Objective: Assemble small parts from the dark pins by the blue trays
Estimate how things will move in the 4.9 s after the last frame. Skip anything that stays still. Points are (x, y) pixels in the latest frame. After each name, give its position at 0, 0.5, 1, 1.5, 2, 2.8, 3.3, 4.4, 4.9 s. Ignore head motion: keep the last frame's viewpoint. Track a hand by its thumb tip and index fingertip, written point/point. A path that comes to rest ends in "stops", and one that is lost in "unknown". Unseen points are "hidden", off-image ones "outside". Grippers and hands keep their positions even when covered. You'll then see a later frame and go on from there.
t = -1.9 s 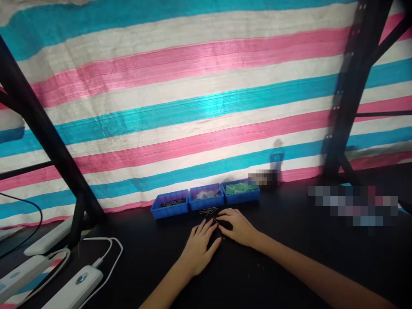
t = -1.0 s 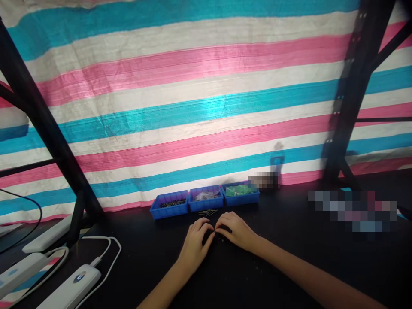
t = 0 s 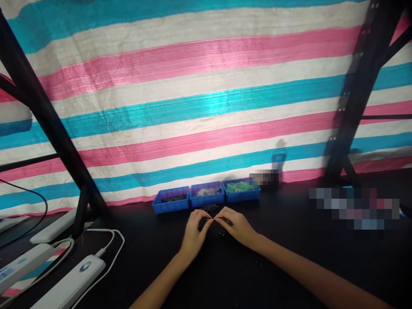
small dark pin: (213, 219) (174, 200) hidden hidden hidden hidden hidden hidden hidden
left hand: (211, 219)/(212, 220) (174, 202)/(171, 202) (172, 200)/(169, 195) (203, 214)/(204, 207) (215, 230)/(218, 219) (215, 230)/(216, 220) (211, 227)/(214, 225) (215, 227)/(217, 232) (212, 220)/(215, 222)
right hand: (219, 220)/(216, 223) (219, 222)/(216, 222) (218, 223)/(215, 224) (216, 226)/(211, 211) (216, 226)/(211, 214) (220, 221)/(212, 220) (220, 225)/(216, 221) (213, 221)/(211, 217) (215, 215)/(214, 216)

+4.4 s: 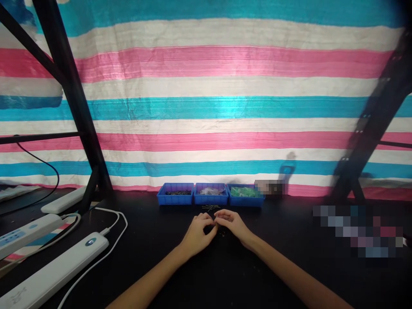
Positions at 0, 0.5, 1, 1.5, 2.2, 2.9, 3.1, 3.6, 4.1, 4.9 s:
small dark pin: (215, 221) (216, 216) (214, 219) (186, 192) hidden hidden hidden hidden hidden hidden
left hand: (217, 226)/(218, 231) (215, 219)/(217, 221) (214, 218)/(215, 220) (187, 196)/(184, 192) (205, 211)/(207, 202) (213, 223)/(216, 214) (213, 220)/(216, 215) (213, 223)/(216, 220) (212, 223)/(216, 218) (213, 225)/(219, 221)
right hand: (215, 220)/(214, 216) (218, 215)/(217, 216) (215, 225)/(213, 227) (221, 210)/(218, 214) (218, 222)/(215, 210) (217, 223)/(214, 213) (216, 222)/(213, 213) (217, 221)/(212, 216) (220, 222)/(215, 221) (220, 220)/(217, 220)

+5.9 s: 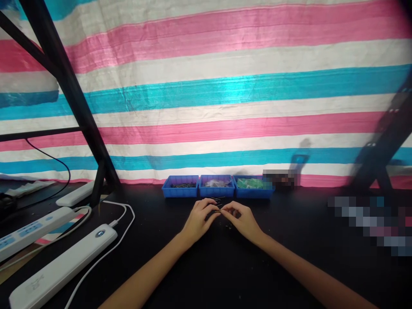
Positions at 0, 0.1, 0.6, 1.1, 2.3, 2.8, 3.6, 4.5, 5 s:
left hand: (218, 214)/(220, 212) (218, 214)/(220, 212) (218, 215)/(220, 213) (218, 214)/(221, 213) (211, 209)/(214, 209) (212, 211)/(214, 212) (214, 214)/(219, 213) (217, 217)/(217, 217) (216, 219)/(218, 218)
right hand: (223, 211)/(222, 212) (224, 211)/(223, 212) (220, 218)/(220, 221) (224, 208)/(222, 210) (220, 218)/(215, 206) (221, 217)/(216, 208) (222, 218)/(217, 218) stops

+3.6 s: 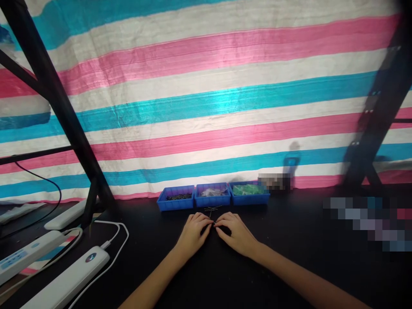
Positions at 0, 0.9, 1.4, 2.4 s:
small dark pin: (213, 224) (214, 226) (213, 228) (181, 197)
left hand: (211, 225)/(216, 224) (214, 229)/(214, 228) (213, 231)/(215, 230) (181, 200)/(181, 197)

